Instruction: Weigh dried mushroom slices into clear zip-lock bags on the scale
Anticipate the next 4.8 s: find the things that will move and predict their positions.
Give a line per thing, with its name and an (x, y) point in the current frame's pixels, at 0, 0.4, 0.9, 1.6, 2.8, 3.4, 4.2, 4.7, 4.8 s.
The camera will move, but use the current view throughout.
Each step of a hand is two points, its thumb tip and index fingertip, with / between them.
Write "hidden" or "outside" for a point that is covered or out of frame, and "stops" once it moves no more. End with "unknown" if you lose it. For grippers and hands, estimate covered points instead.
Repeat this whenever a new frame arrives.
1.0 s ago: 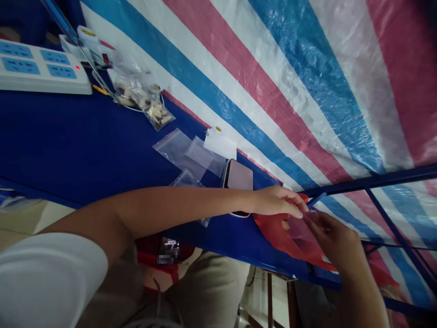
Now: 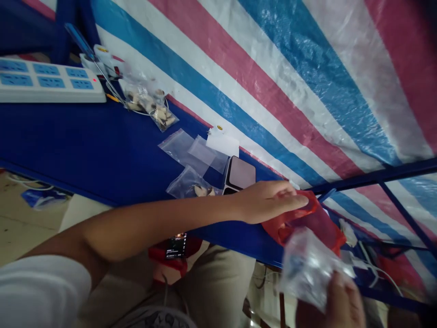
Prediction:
red plastic carrier bag: (304, 223) (308, 228) (308, 228) (308, 228) (308, 228) (308, 228) (308, 228) (308, 228) (312, 237)
clear zip-lock bag: (284, 229) (251, 243) (250, 241) (251, 245) (215, 155) (215, 155) hidden hidden hidden
clear zip-lock bag for mushroom slices: (193, 187) (193, 187) (193, 187) (193, 187) (193, 187) (197, 196) (244, 234) (355, 260) (402, 292)
left hand: (304, 208)/(296, 205) (228, 216)/(226, 207) (224, 216)/(223, 209) (221, 215)/(224, 217) (196, 162)/(182, 159) (192, 192)/(191, 193) (296, 230)/(283, 230) (370, 217)/(371, 210) (323, 223)/(334, 202)

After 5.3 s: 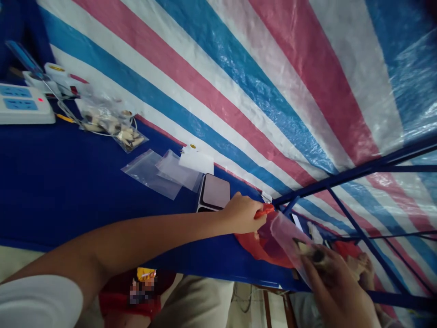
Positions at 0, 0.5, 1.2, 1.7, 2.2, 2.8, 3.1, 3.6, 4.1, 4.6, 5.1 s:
clear zip-lock bag for mushroom slices: (298, 244) (279, 231) (276, 227) (266, 239) (252, 257) (193, 254) (177, 247) (185, 251) (189, 249) (189, 244) (180, 168)
left hand: (266, 216)/(256, 219) (264, 211)/(255, 221) (262, 214)/(254, 222) (265, 212)/(262, 207) (231, 245)/(230, 219) (179, 227)/(183, 218) (178, 228)/(180, 219) (178, 228)/(178, 219) (177, 234)/(181, 221) (175, 226)/(176, 217) (176, 155)/(177, 147)
right hand: (304, 262)/(314, 250) (281, 228)/(277, 220) (262, 236)/(260, 235) unknown

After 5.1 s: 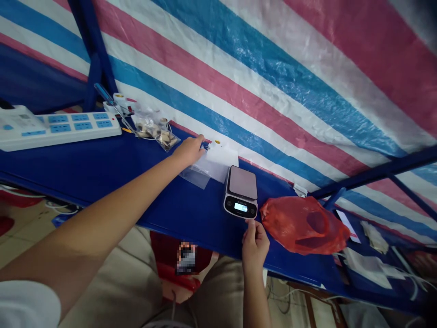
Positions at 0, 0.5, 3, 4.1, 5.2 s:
bunch of zip-lock bags for mushroom slices: (154, 127) (149, 121) (155, 131) (149, 128) (185, 176)
left hand: (203, 148)/(204, 142) (180, 131)/(170, 136) (157, 131)/(155, 127) (150, 114)/(147, 110) (177, 155)/(173, 158)
right hand: (252, 218)/(245, 222) (253, 220)/(246, 228) (208, 270)/(213, 274) (171, 200)/(171, 205) (198, 165)/(180, 170)

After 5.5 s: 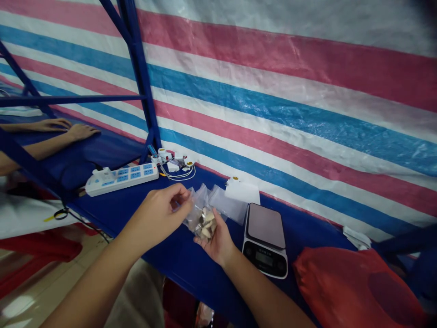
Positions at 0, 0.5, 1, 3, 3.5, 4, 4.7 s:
red plastic carrier bag: (355, 290) (355, 290) (355, 290) (355, 290) (357, 301) (322, 297) (331, 303)
bunch of zip-lock bags for mushroom slices: (202, 216) (204, 217) (201, 215) hidden hidden outside (383, 308)
left hand: (191, 200)/(186, 202) (175, 209)/(174, 216) (181, 208)/(183, 200) outside (360, 315)/(364, 288) (335, 253)/(341, 237) (342, 265)/(348, 237)

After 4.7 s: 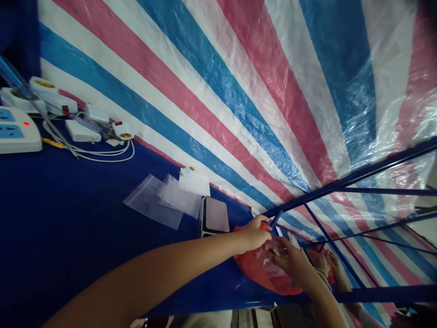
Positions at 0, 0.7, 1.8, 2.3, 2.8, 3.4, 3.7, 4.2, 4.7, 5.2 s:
red plastic carrier bag: (263, 264) (261, 267) (276, 267) stops
bunch of zip-lock bags for mushroom slices: (275, 254) (273, 255) (308, 255) (262, 216) (239, 167) (256, 198) (261, 204) (262, 208) (207, 230) (168, 254)
left hand: (269, 239)/(269, 221) (267, 235)/(267, 222) (286, 239)/(286, 234) (250, 182)/(249, 186) (236, 141)/(235, 145) (258, 177)/(252, 181) (266, 184)/(259, 189) (267, 186)/(258, 191) (197, 205)/(185, 217) (166, 224)/(152, 230)
right hand: (269, 253)/(270, 241) (276, 246)/(281, 255) (335, 249)/(325, 246) (274, 220)/(270, 221) (240, 187)/(234, 192) (273, 207)/(260, 210) (276, 210)/(266, 215) (277, 214)/(265, 211) (235, 234)/(222, 233) (207, 247)/(204, 242)

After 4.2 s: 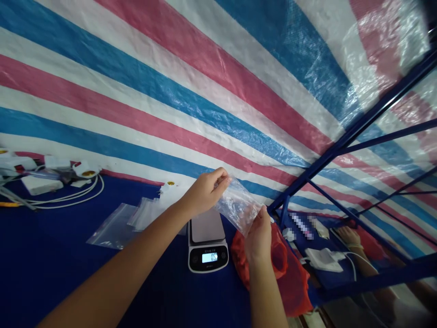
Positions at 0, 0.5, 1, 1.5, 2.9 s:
bunch of zip-lock bags for mushroom slices: (239, 205) (180, 249) (134, 290) (124, 285) (147, 299)
left hand: (231, 180)/(225, 188) (158, 225)/(149, 241) (123, 257)/(113, 267) (116, 250)/(116, 256) (125, 275)/(129, 281)
right hand: (261, 205)/(250, 206) (215, 243)/(206, 246) (185, 267)/(185, 262) (194, 215)/(193, 214) (181, 271)/(188, 261)

